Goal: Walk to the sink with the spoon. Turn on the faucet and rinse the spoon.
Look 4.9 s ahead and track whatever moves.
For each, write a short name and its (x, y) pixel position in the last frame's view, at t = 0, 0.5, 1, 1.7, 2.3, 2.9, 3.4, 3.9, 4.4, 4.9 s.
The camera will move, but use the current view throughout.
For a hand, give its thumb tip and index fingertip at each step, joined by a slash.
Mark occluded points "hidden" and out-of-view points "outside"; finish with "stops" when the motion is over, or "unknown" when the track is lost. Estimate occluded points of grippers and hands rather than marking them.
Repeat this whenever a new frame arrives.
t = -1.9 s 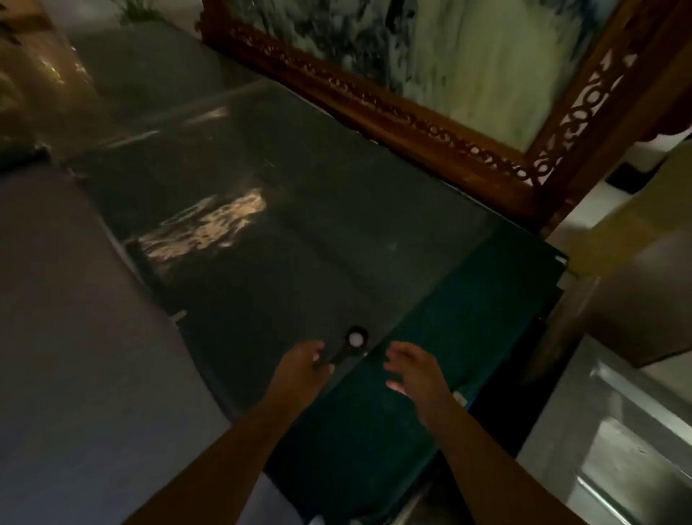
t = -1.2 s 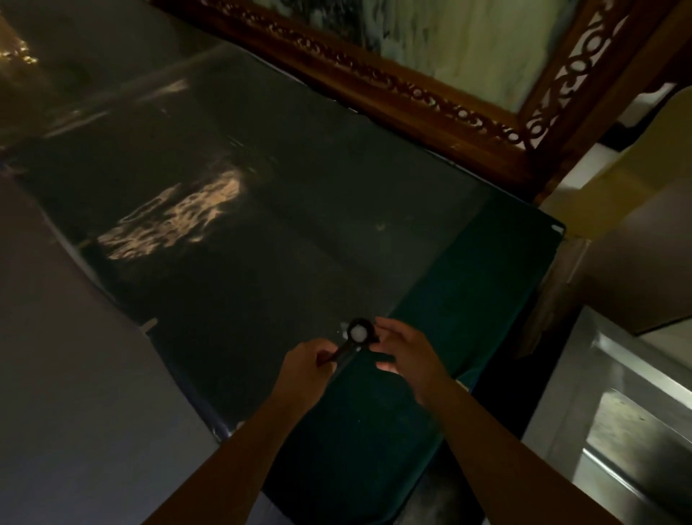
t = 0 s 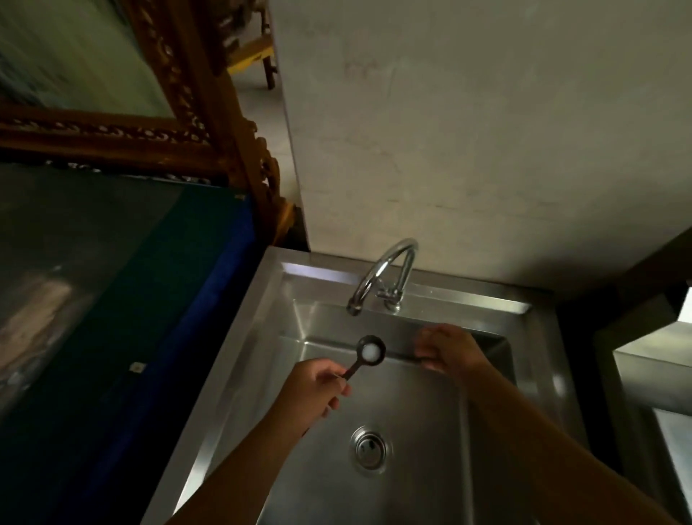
black long-handled measuring spoon: (343, 378) (340, 355) (339, 351) (341, 349) (347, 345) (347, 350) (341, 348) (330, 364) (336, 369) (332, 354)
chrome faucet handle: (384, 292) (385, 293) (385, 294) (386, 295) (384, 292) (384, 289) (383, 278) stops
left hand: (337, 384)/(345, 378) (336, 354)/(344, 352) (336, 347)/(346, 346) (336, 346)/(345, 348) (340, 344)/(348, 345) (342, 350)/(350, 352) (336, 349)/(344, 350) (325, 364)/(335, 362) (341, 374)/(342, 373) (346, 341)/(354, 349)
right hand: (425, 336)/(419, 335) (387, 288)/(395, 285) (379, 286)/(383, 285) (382, 282)/(383, 285) (383, 277)/(384, 282) (385, 275)/(386, 280) (387, 276)/(388, 280) (376, 322)/(374, 321) (363, 340)/(350, 337) (350, 321)/(346, 321)

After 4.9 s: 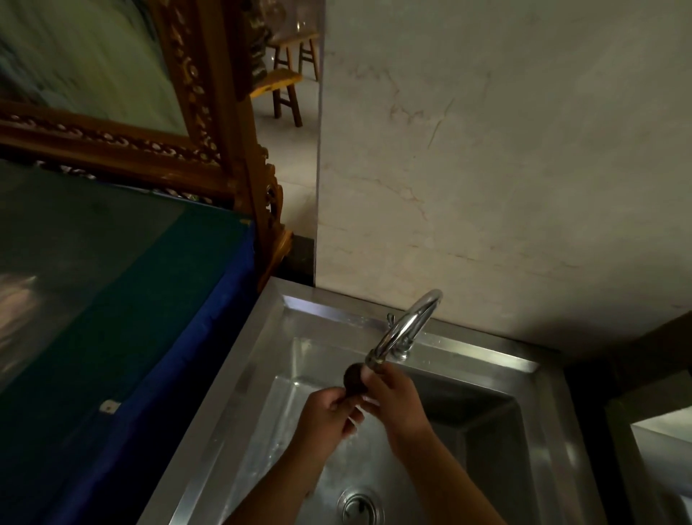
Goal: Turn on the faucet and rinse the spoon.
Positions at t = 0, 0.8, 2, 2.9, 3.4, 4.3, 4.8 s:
black long-handled measuring spoon: (341, 409) (362, 386) (338, 411) (345, 418) (345, 421) (346, 423) (335, 448)
left hand: (356, 395)/(365, 405) (351, 421)/(362, 418) (337, 418)/(339, 434) (354, 416)/(361, 434) (355, 422)/(360, 439) (355, 424)/(360, 439) (336, 453)/(341, 476)
right hand: (364, 373)/(358, 372) (388, 330)/(377, 328) (359, 391)/(352, 397) (352, 388)/(347, 380) (374, 346)/(371, 346) (377, 359)/(379, 333) (366, 397)/(354, 402)

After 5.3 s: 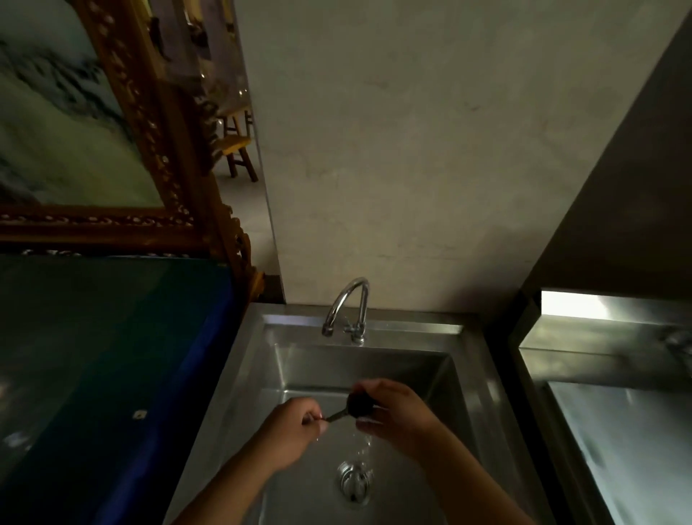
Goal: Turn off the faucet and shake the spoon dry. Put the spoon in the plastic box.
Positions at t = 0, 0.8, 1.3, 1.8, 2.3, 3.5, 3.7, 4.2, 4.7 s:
black long-handled measuring spoon: (328, 418) (350, 404) (332, 395) (341, 394) (335, 406) outside outside hidden hidden
left hand: (326, 423)/(321, 430) (351, 413)/(362, 413) (327, 395)/(336, 380) (331, 400)/(350, 373) (330, 403)/(336, 393) outside outside unknown
right hand: (368, 387)/(356, 391) (427, 384)/(407, 365) (417, 396)/(398, 363) (412, 385)/(396, 363) (386, 416)/(376, 392) outside outside unknown

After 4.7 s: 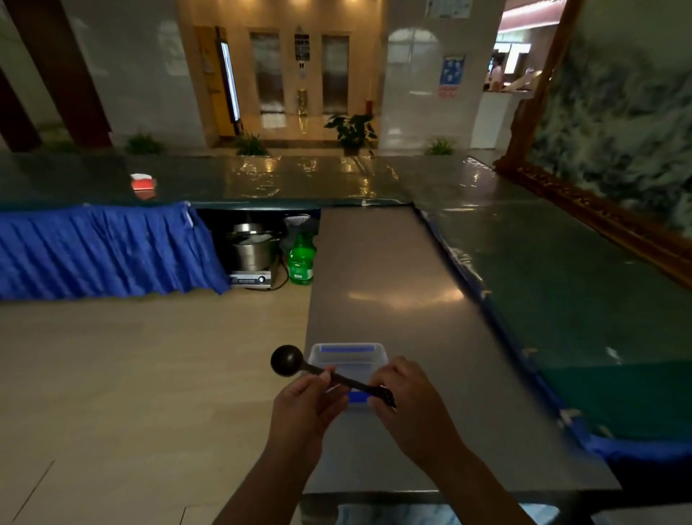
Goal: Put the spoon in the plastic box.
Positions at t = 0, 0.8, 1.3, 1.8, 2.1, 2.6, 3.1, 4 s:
black long-handled measuring spoon: (331, 377) (352, 346) (345, 361) stops
left hand: (328, 376)/(338, 371) (336, 344)/(345, 348) (325, 352)/(341, 364) (328, 350)/(342, 365) (326, 349)/(344, 358) (320, 350)/(335, 366) (322, 346)/(337, 359) (328, 343)/(333, 349)
right hand: (372, 399)/(373, 394) (377, 363)/(377, 358) (369, 373)/(367, 369) (367, 374)/(364, 369) (366, 371)/(363, 366) (365, 370)/(363, 366) (363, 370)/(362, 368) (365, 360)/(365, 357)

